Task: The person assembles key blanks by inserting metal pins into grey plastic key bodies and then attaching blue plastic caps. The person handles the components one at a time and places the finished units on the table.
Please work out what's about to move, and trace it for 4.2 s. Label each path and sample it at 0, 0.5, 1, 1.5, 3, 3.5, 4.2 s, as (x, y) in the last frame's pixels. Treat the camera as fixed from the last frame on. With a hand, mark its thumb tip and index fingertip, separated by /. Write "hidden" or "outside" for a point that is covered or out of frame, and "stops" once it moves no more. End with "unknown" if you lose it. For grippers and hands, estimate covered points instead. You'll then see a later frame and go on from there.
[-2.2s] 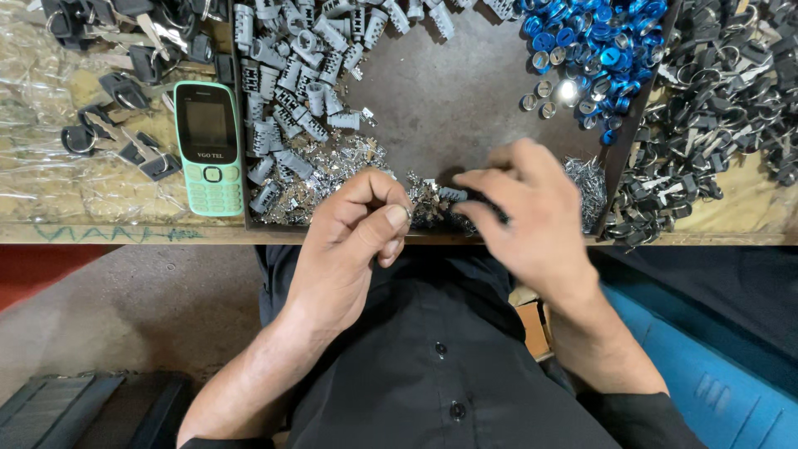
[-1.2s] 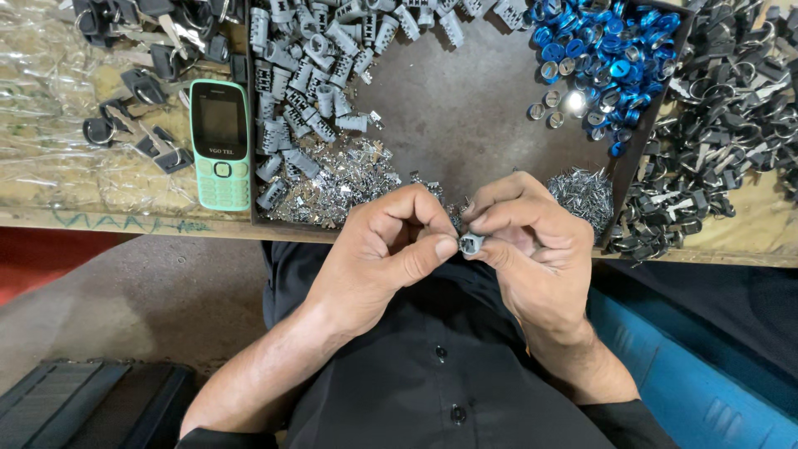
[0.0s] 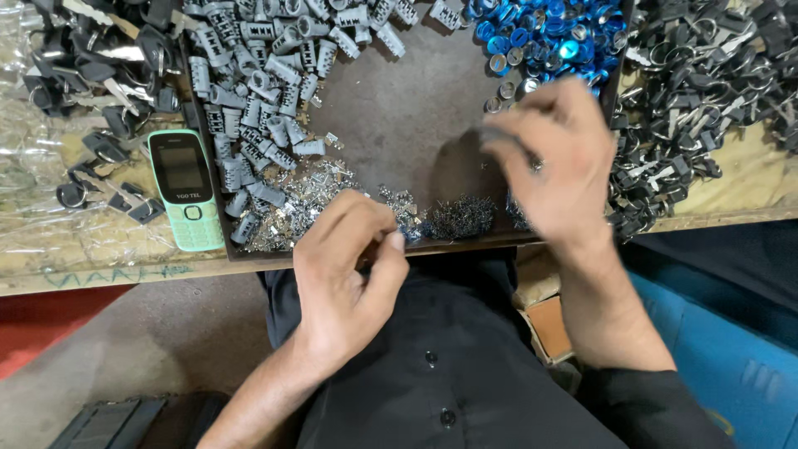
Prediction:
grey slotted lock cylinder: hidden hidden hidden (416, 228) (407, 223) (405, 156) (401, 46)
blue round cap: hidden (448, 232) (425, 250) (408, 227) (417, 225) (441, 245) (416, 56)
pair of black-headed keys on a ring: hidden hidden hidden hidden (459, 230) (452, 256) (434, 83)
left hand: (392, 240)/(393, 236) (434, 255)/(425, 244) (428, 265)/(405, 208) (421, 235)/(423, 217) (423, 233)/(421, 208) (422, 256)/(433, 228) (308, 233)/(302, 228)
right hand: (489, 145)/(490, 127) (448, 249)/(444, 221) (438, 299)/(434, 243) (571, 167)/(594, 123) (461, 253)/(475, 205) (444, 270)/(465, 220) (394, 180)/(389, 170)

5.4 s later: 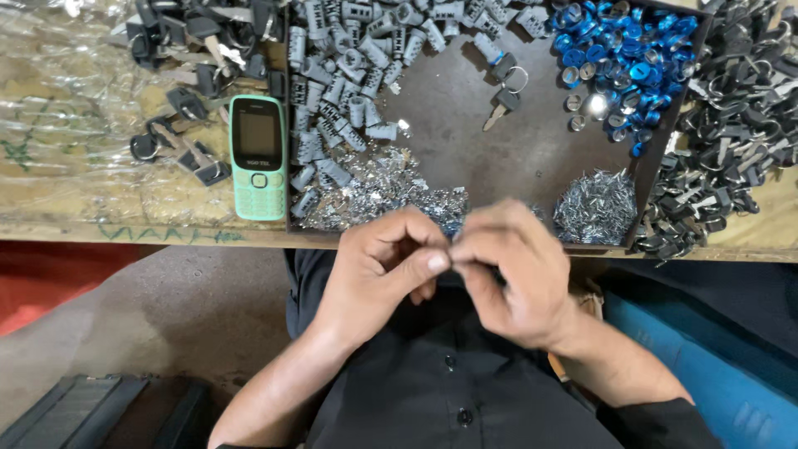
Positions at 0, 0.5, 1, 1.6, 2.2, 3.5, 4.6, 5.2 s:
left hand: (442, 254)/(438, 254) (464, 250)/(455, 250) (463, 242)/(452, 244) (458, 242)/(447, 246) (462, 244)/(450, 246) (512, 229)/(507, 231) (523, 237)/(516, 240) (524, 226)/(521, 232)
right hand: (460, 251)/(465, 248) (511, 223)/(528, 204) (551, 171)/(558, 162) (542, 181)/(562, 168) (528, 168)/(536, 161) (567, 214)/(577, 183) (642, 211)/(631, 212) (531, 234)/(551, 230)

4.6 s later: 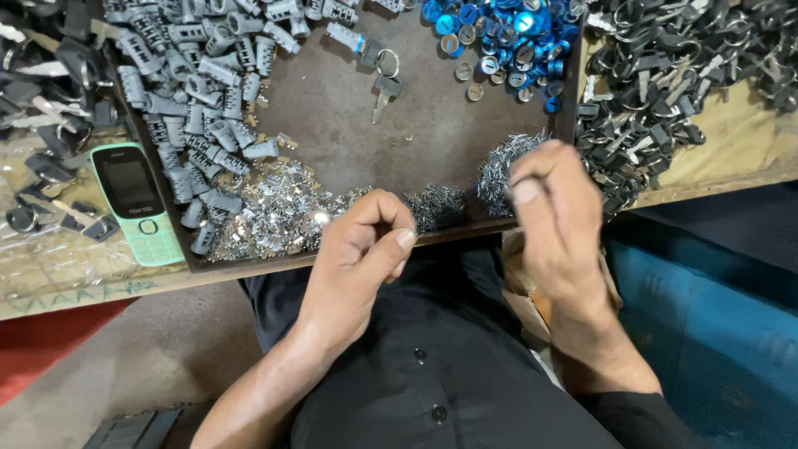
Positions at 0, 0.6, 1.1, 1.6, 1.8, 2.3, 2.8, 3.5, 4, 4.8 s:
grey slotted lock cylinder: hidden hidden hidden hidden hidden hidden hidden hidden (232, 74) (389, 236)
left hand: (411, 235)/(406, 239) (392, 228)/(397, 233) (399, 225)/(404, 231) (412, 224)/(416, 228) (416, 220)/(420, 227) (439, 225)/(433, 231) (446, 220)/(443, 227) (331, 231)/(332, 242) (265, 239)/(271, 245) (359, 243)/(358, 247)
right hand: (529, 182)/(519, 185) (411, 232)/(425, 226) (420, 229)/(433, 223) (437, 229)/(447, 221) (437, 226)/(450, 218) (449, 226)/(464, 215) (464, 227)/(472, 218) (340, 65)/(322, 12) (253, 100)/(241, 65) (388, 229)/(385, 210)

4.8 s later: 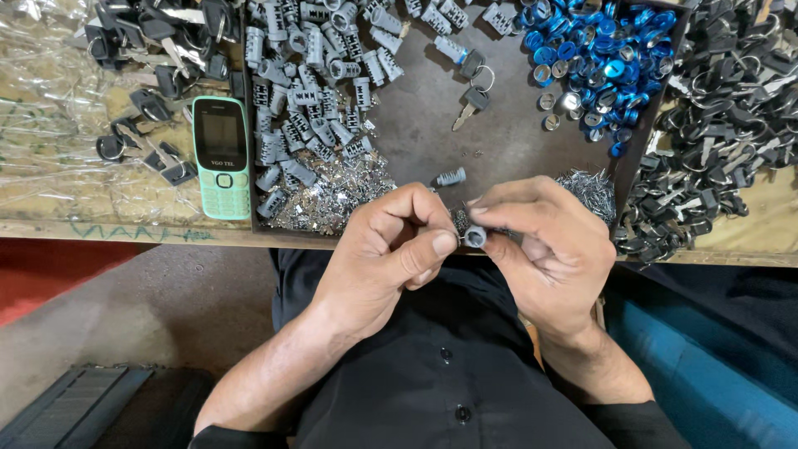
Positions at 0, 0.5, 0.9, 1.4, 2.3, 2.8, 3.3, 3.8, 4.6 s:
grey slotted lock cylinder: (449, 49) (449, 49) (449, 49) (449, 49) (449, 49) (449, 49) (415, 274) hidden hidden
blue round cap: (463, 59) (463, 59) (463, 59) (463, 59) (463, 59) (463, 59) (436, 272) hidden hidden
pair of black-headed keys on a ring: (476, 85) (476, 85) (476, 85) (476, 85) (476, 85) (476, 85) (450, 247) (478, 226) hidden
grey slotted lock cylinder: (475, 236) (468, 248) (480, 234) (425, 235) (413, 221) (406, 213) (404, 214) (438, 229) hidden
blue round cap: hidden hidden hidden hidden (452, 246) (411, 207) (414, 216) (460, 226) hidden
left hand: (449, 236)/(441, 240) (467, 250)/(443, 248) (470, 258)/(481, 242) (416, 231)/(415, 227) (450, 251)/(439, 230) (406, 214)/(412, 203) (414, 221)/(409, 198) (438, 260)/(423, 205) (341, 219)/(335, 212)
right hand: (472, 229)/(481, 211) (480, 239)/(493, 230) (472, 232)/(497, 230) (556, 113)/(562, 96) (465, 289)/(463, 237) (486, 141)/(465, 111) (457, 232)/(449, 209) (471, 232)/(468, 189) (409, 194)/(393, 181)

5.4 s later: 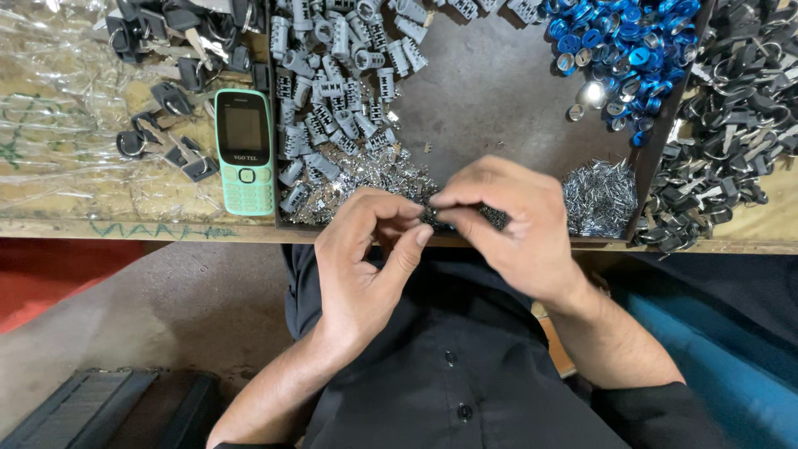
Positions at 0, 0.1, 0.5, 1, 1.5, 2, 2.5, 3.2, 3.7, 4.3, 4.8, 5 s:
left hand: (424, 230)/(410, 216) (430, 229)/(416, 218) (431, 239)/(423, 229) (465, 258)/(462, 248) (440, 229)/(433, 237) (471, 226)/(465, 232) (479, 233)/(471, 241) (473, 228)/(469, 235) (465, 217)/(461, 221) (466, 218)/(461, 222) (504, 223)/(500, 235) (501, 224)/(496, 235)
right hand: (445, 211)/(439, 195) (442, 223)/(443, 207) (453, 229)/(459, 217) (475, 252)/(488, 247) (516, 152)/(520, 139) (525, 183)/(532, 175) (497, 237)/(509, 228) (504, 233)/(501, 219) (614, 189)/(631, 161) (642, 196)/(645, 203) (527, 237)/(545, 233) (514, 234)/(533, 230)

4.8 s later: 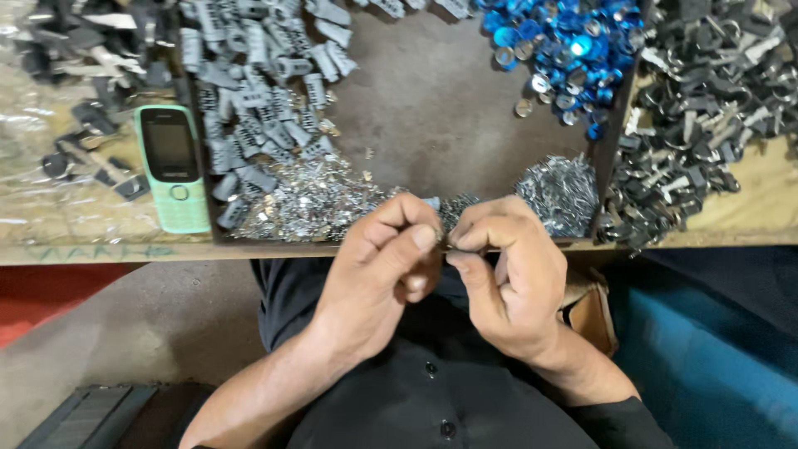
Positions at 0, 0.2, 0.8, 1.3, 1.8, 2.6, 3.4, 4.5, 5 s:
grey slotted lock cylinder: hidden hidden hidden hidden hidden hidden (382, 199) (408, 230) (360, 213)
left hand: (429, 231)/(428, 243) (419, 232)/(420, 243) (423, 235)/(426, 240) (443, 240)/(439, 245) (452, 236)/(450, 244) (366, 193)/(367, 206) (340, 204)/(343, 215) (391, 237)/(378, 242) (353, 213)/(350, 210)
right hand: (456, 244)/(470, 240) (440, 241)/(457, 237) (443, 238)/(457, 233) (455, 241)/(473, 236) (461, 242)/(485, 227) (510, 129)/(523, 112) (383, 206)/(393, 178) (420, 234)/(410, 210) (482, 161)/(481, 132)

